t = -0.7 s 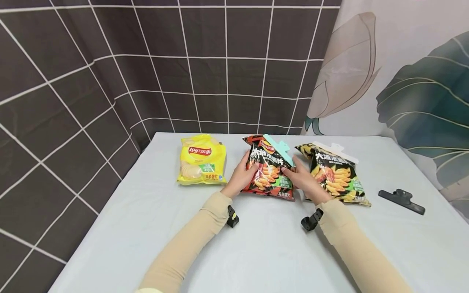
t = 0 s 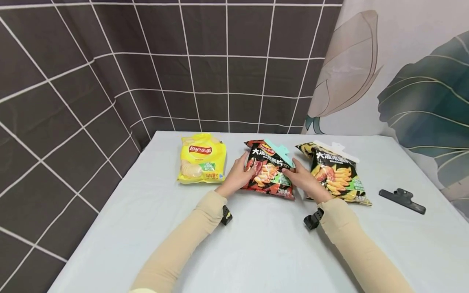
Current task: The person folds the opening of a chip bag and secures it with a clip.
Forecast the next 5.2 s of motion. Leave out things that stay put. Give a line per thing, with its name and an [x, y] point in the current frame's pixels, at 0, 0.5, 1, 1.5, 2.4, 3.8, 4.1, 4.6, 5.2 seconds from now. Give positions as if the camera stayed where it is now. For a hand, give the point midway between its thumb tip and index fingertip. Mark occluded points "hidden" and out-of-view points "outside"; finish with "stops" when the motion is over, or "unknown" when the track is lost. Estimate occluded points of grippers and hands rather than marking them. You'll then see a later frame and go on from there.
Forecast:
yellow Lay's chip bag: [202, 159] [202, 159] [202, 159] [202, 159] [203, 160] [210, 150] [221, 152] [243, 163] [262, 181]
left hand: [254, 158] [236, 152] [201, 140] [181, 141] [183, 153] [195, 145] [205, 148] [226, 160] [246, 178]
right hand: [292, 162] [286, 157] [266, 142] [240, 144] [222, 162] [233, 159] [245, 161] [266, 175] [286, 192]

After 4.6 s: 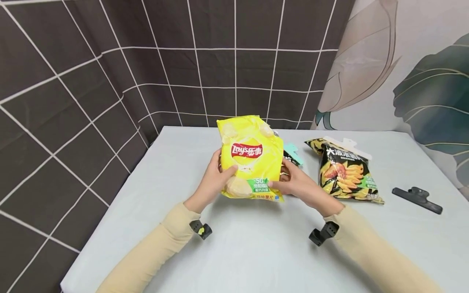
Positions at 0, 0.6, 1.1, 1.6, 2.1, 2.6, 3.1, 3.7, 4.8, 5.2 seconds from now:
yellow Lay's chip bag: [251, 160] [270, 177] [277, 189] [275, 192] [275, 192] [275, 192] [276, 192] [277, 192] [275, 195] [275, 196]
left hand: [233, 156] [254, 174] [262, 185] [264, 190] [263, 190] [258, 182] [248, 153] [264, 143] [284, 156] [283, 156]
right hand: [274, 172] [295, 190] [301, 199] [301, 203] [302, 191] [307, 179] [308, 180] [308, 181] stops

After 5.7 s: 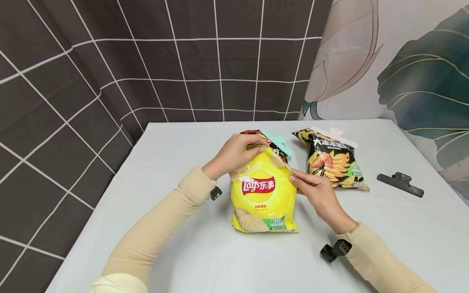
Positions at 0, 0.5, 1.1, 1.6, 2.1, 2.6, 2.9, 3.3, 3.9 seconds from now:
left hand: [270, 148] [269, 151] [265, 155] [265, 157] [267, 158] stops
right hand: [294, 174] [293, 175] [294, 178] [293, 181] [292, 182] [293, 180] [294, 181] [317, 174] [376, 159]

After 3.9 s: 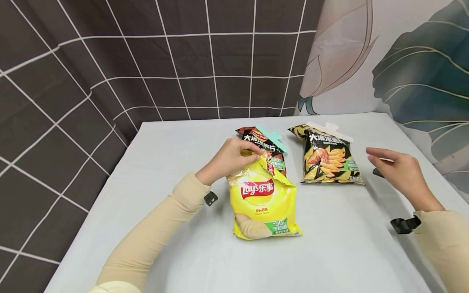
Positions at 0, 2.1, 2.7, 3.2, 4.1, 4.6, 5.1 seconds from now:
black bag clip: [380, 173] [391, 169] [349, 161] [315, 166] [289, 171] [281, 172] [279, 172]
right hand: [372, 154] [400, 158] [357, 149] [323, 153] [296, 157] [290, 158] [288, 159]

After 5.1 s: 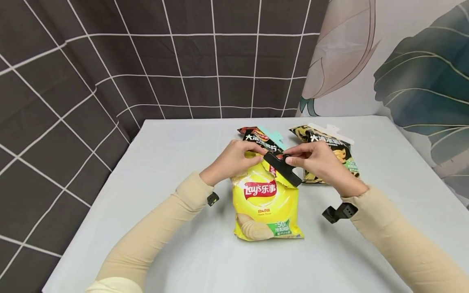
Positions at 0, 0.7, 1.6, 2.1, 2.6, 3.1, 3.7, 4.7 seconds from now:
black bag clip: [283, 168] [284, 170] [276, 173] stops
left hand: [268, 157] [268, 158] [267, 157] [268, 157] [269, 157] [265, 153] [249, 151] [247, 170]
right hand: [289, 158] [289, 161] [282, 162] [280, 162] [280, 163] [280, 163] [284, 169] [288, 174]

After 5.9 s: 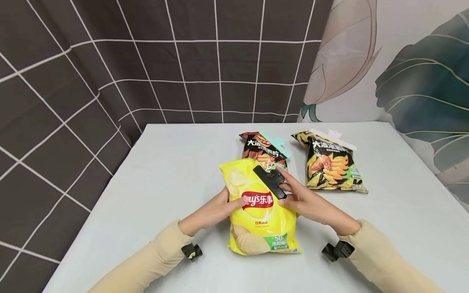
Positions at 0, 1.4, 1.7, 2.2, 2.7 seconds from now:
yellow Lay's chip bag: [261, 208] [208, 162] [200, 154] [192, 150] hidden
black bag clip: [271, 181] [224, 140] [215, 134] [206, 132] hidden
left hand: [250, 189] [191, 150] [183, 142] [176, 136] unknown
right hand: [281, 183] [233, 157] [226, 153] [216, 154] unknown

